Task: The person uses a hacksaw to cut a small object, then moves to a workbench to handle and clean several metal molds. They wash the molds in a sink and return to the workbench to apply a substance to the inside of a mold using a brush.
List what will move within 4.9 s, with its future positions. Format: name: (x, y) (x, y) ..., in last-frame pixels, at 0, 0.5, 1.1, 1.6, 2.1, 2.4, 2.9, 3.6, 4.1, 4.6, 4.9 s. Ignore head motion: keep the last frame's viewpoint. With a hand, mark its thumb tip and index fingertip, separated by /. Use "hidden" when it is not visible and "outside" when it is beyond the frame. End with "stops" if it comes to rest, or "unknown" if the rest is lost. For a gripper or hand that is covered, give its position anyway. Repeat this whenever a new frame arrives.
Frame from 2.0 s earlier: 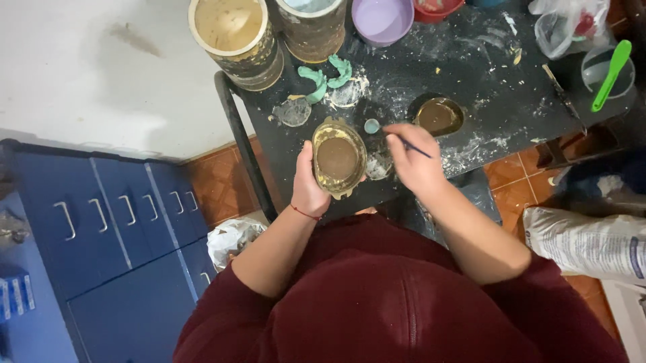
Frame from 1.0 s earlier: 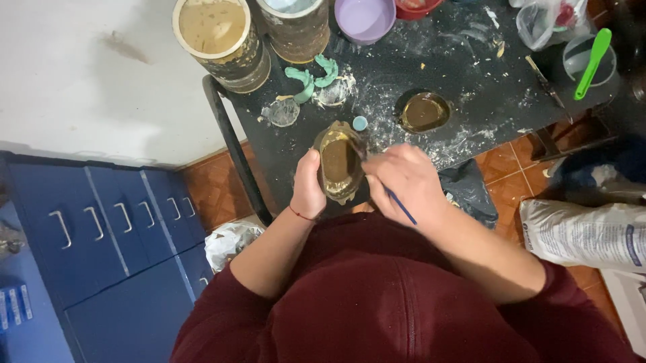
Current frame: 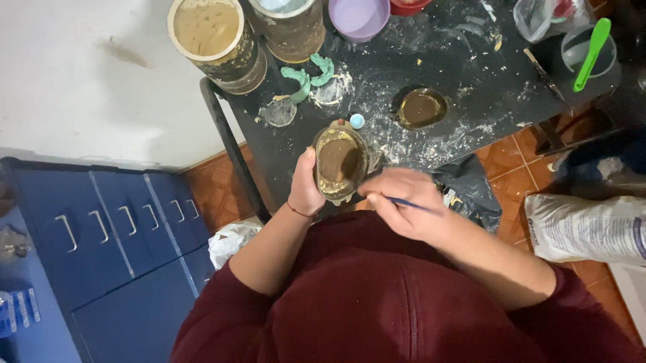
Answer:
brass dental flask mold: (340, 161) (341, 163) (333, 159) (317, 157) (331, 158) (334, 163) (336, 163) (327, 154) (319, 143) (325, 147) (328, 149)
blue-handled paintbrush: (395, 200) (388, 184) (381, 192) (389, 134) (370, 181) (369, 188) (380, 166) (391, 175) (386, 133) (380, 165) (384, 171)
left hand: (310, 145)/(341, 125) (314, 146)/(340, 126) (300, 152)/(325, 120) (282, 148)/(316, 133) (300, 141)/(332, 128) (308, 143)/(342, 138) (308, 141)/(344, 139) (294, 144)/(327, 132) (321, 170)/(299, 117) (338, 181)/(311, 119) (343, 184)/(312, 121)
right hand: (376, 181)/(369, 182) (370, 173)/(371, 174) (362, 182)/(359, 188) (380, 131)/(379, 127) (355, 183)/(349, 181) (349, 187)/(343, 183) (358, 174)/(353, 168) (370, 175)/(366, 177) (375, 133)/(373, 127) (366, 161)/(362, 158) (367, 162)/(364, 162)

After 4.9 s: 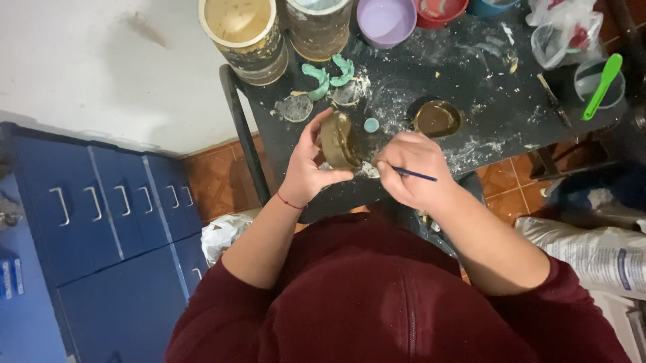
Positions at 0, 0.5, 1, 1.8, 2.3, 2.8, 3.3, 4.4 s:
brass dental flask mold: (340, 141) (344, 145) (342, 144) (371, 148) (377, 146) (356, 200) (312, 142) (336, 147)
blue-handled paintbrush: (396, 168) (398, 161) (418, 110) (415, 130) (423, 125) (391, 161) (407, 129) (396, 151)
left hand: (350, 178)/(329, 111) (359, 177)/(333, 119) (361, 176)/(326, 118) (354, 187)/(334, 113) (343, 173)/(335, 111) (327, 143)/(376, 150) (275, 152)/(313, 114) (323, 150)/(332, 126)
right hand: (380, 157)/(377, 157) (380, 152)/(381, 153) (396, 148)/(401, 123) (380, 181)/(404, 138) (386, 180)/(412, 136) (376, 217)/(387, 174) (400, 126)/(394, 118) (370, 140)/(369, 145)

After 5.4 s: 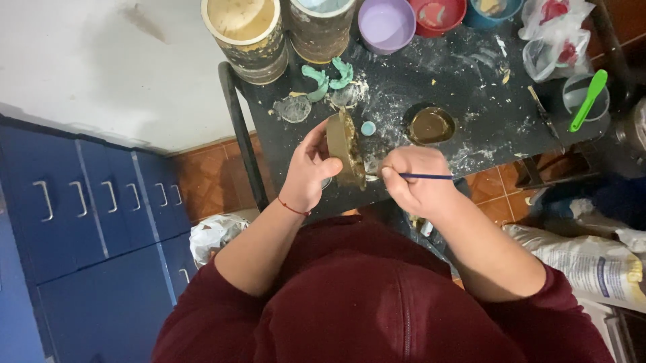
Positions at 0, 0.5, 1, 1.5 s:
brass dental flask mold: (345, 149) (348, 145) (353, 148) (363, 150)
blue-handled paintbrush: (406, 174) (405, 170) (434, 162) (406, 139)
left hand: (339, 161)/(337, 119) (348, 174)/(340, 109) (355, 185)/(343, 108) (355, 192)/(345, 113)
right hand: (384, 162)/(389, 167) (385, 159)/(389, 166) (409, 148)/(406, 158) (368, 193)/(393, 136)

